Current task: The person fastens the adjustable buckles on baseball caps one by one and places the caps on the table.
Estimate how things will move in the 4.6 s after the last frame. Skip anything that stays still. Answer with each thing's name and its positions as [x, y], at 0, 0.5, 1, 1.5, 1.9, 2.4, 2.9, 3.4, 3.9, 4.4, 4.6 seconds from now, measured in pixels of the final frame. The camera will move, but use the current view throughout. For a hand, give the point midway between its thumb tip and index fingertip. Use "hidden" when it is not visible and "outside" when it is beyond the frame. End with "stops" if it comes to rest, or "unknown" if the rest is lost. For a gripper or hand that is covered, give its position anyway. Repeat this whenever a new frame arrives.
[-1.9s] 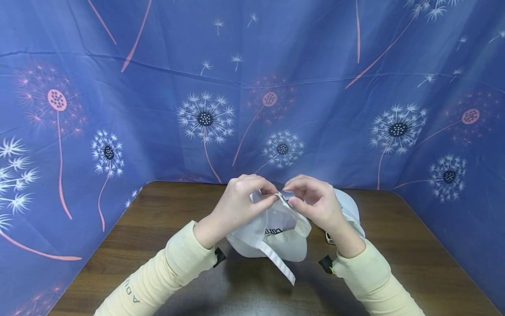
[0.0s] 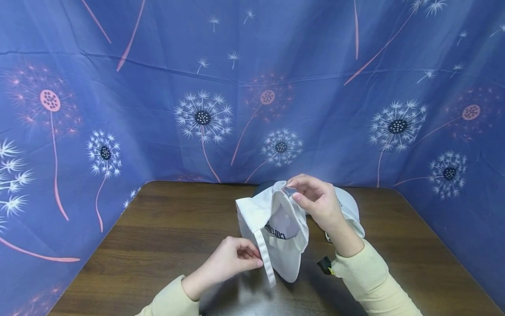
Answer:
left hand: [266, 264] [270, 270] [265, 263] [259, 247] [259, 226] [259, 198] [254, 181] [252, 178] stops
right hand: [296, 193] [295, 192] [296, 190] [296, 189] [296, 186] [297, 183] [295, 182] [293, 184] [290, 185] stops

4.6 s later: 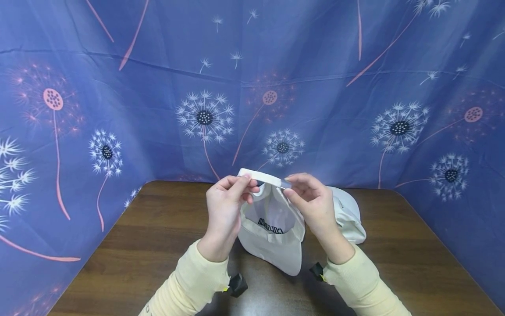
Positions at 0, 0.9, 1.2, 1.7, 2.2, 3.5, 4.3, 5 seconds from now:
left hand: [253, 178] [266, 181] [270, 182] [273, 184] [277, 187] [269, 177] [276, 183] [280, 185]

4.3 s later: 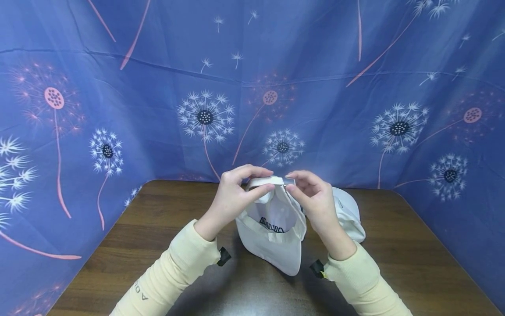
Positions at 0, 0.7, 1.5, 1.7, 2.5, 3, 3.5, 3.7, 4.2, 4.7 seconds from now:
left hand: [277, 182] [280, 185] [280, 184] [280, 184] [288, 192] [285, 194] [279, 192] stops
right hand: [291, 182] [289, 184] [293, 179] [296, 183] [292, 189] [293, 191] [300, 190] [301, 191] [305, 192] [303, 187]

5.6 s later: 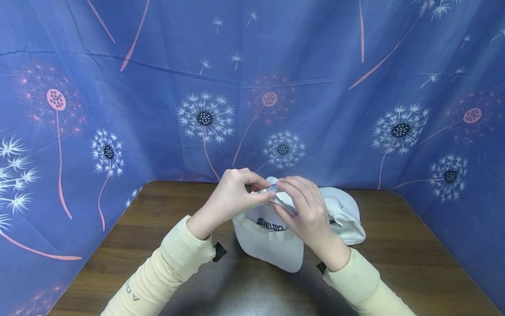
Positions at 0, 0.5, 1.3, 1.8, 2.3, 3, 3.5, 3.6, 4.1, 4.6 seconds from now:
white baseball cap with black lettering: [269, 225] [267, 224] [268, 225] [268, 224] [268, 225] [265, 223] [264, 225] [264, 225] [260, 222] [250, 212]
left hand: [276, 192] [279, 195] [283, 203] [280, 205] [276, 205] [248, 198] [249, 209] [249, 211] [244, 211] [234, 193]
right hand: [280, 192] [280, 192] [283, 199] [284, 202] [287, 209] [291, 219] [290, 229] [290, 230] [294, 235] [285, 245]

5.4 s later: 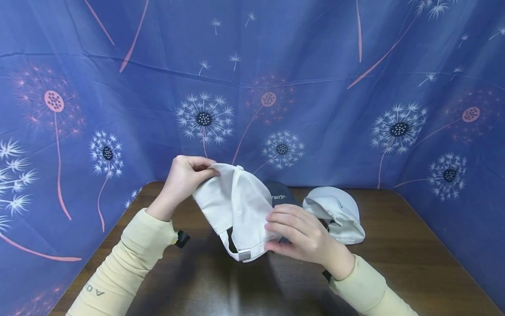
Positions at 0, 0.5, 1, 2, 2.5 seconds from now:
white baseball cap with black lettering: [235, 209] [233, 210] [228, 211] [221, 217] [221, 217]
left hand: [223, 170] [218, 172] [215, 179] [203, 193] [201, 200]
right hand: [270, 237] [265, 194] [250, 200] [237, 209] [235, 212]

